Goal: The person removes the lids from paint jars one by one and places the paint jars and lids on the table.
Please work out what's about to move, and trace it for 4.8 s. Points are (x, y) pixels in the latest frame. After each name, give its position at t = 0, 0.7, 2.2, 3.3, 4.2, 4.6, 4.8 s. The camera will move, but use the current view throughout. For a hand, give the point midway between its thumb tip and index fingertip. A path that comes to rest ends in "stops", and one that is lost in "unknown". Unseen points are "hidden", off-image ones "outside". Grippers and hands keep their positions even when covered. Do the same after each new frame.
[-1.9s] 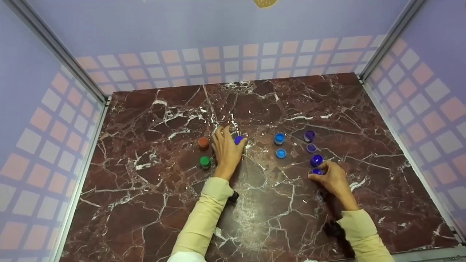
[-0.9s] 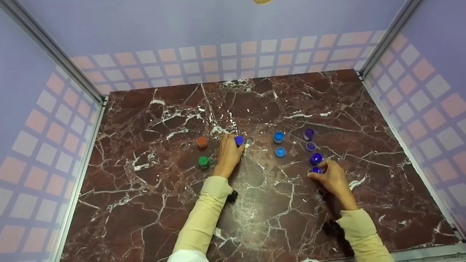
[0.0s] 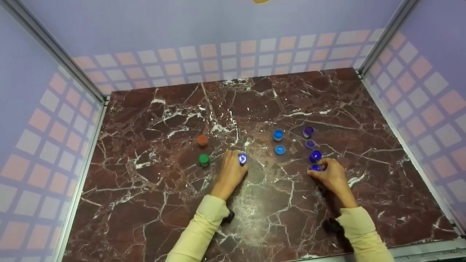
dark blue paint jar: (242, 161) (245, 181) (246, 189) (245, 187) (242, 187) hidden hidden
dark blue jar lid: (242, 158) (245, 177) (246, 186) (246, 185) (244, 185) (243, 188) (245, 190)
left hand: (241, 157) (243, 176) (244, 184) stops
right hand: (310, 167) (311, 166) (273, 163) (240, 183) (239, 183) stops

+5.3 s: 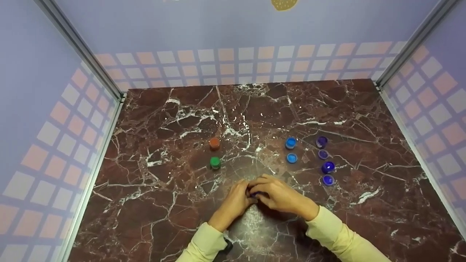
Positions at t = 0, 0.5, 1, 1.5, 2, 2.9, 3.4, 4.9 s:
right hand: (251, 192) (255, 180) (250, 186) (249, 188) (250, 193) (254, 183) (254, 178) (249, 189)

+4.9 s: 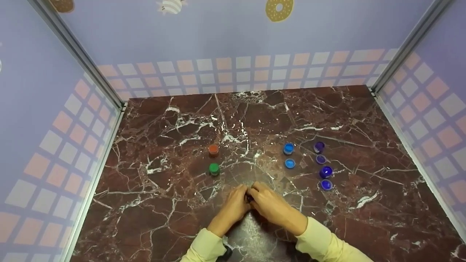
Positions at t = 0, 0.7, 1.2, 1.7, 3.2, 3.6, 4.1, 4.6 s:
right hand: (248, 195) (249, 199) (256, 180) (251, 188) (250, 198) (256, 188) (253, 186) (248, 192)

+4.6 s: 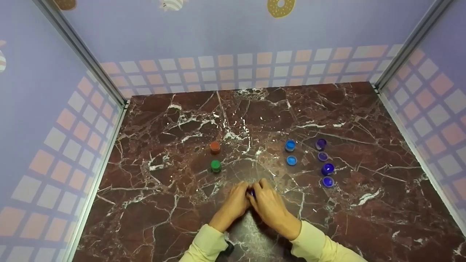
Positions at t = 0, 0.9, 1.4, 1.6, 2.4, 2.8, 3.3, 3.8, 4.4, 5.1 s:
dark blue jar lid: (251, 191) (254, 195) (256, 196) (255, 194) (252, 191) (252, 192) (253, 194) (254, 195) (262, 189) (274, 196)
right hand: (249, 188) (249, 195) (251, 196) (253, 184) (250, 187) (249, 189) (249, 189) (251, 193) (258, 186) (271, 192)

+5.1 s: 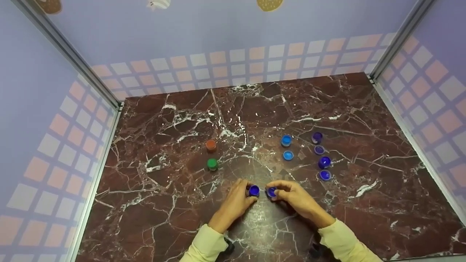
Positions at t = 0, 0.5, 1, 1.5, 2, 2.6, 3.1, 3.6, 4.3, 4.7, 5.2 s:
dark blue paint jar: (253, 191) (258, 188) (268, 184) (281, 179) (290, 175) (294, 172) stops
dark blue jar lid: (272, 192) (282, 198) (288, 199) (293, 201) (297, 197) (301, 194) (302, 188) (300, 186) stops
left hand: (252, 189) (256, 187) (267, 182) (279, 178) (288, 173) (291, 169) (291, 169) (291, 169) (290, 169) (289, 168) (277, 167)
right hand: (268, 188) (276, 197) (282, 197) (287, 199) (291, 195) (295, 189) (298, 184) (296, 183) (293, 182) stops

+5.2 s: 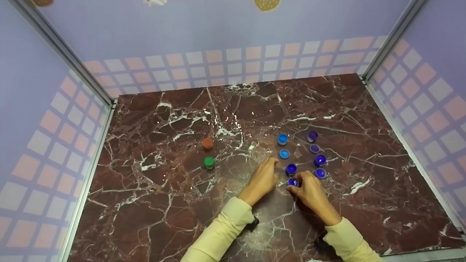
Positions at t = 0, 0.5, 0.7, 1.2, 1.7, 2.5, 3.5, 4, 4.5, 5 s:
green paint jar: (209, 162) (209, 162) (209, 162) (209, 162) (209, 162) (209, 162) (239, 177) (250, 185) (258, 189) (260, 191)
left hand: (273, 165) (257, 166) (245, 164) (203, 154) (205, 160) (209, 159) (239, 175) (249, 183) (257, 189) (258, 190)
right hand: (288, 181) (288, 181) (288, 181) (288, 180) (288, 180) (288, 180) (289, 180) (289, 179) (283, 175) (262, 184)

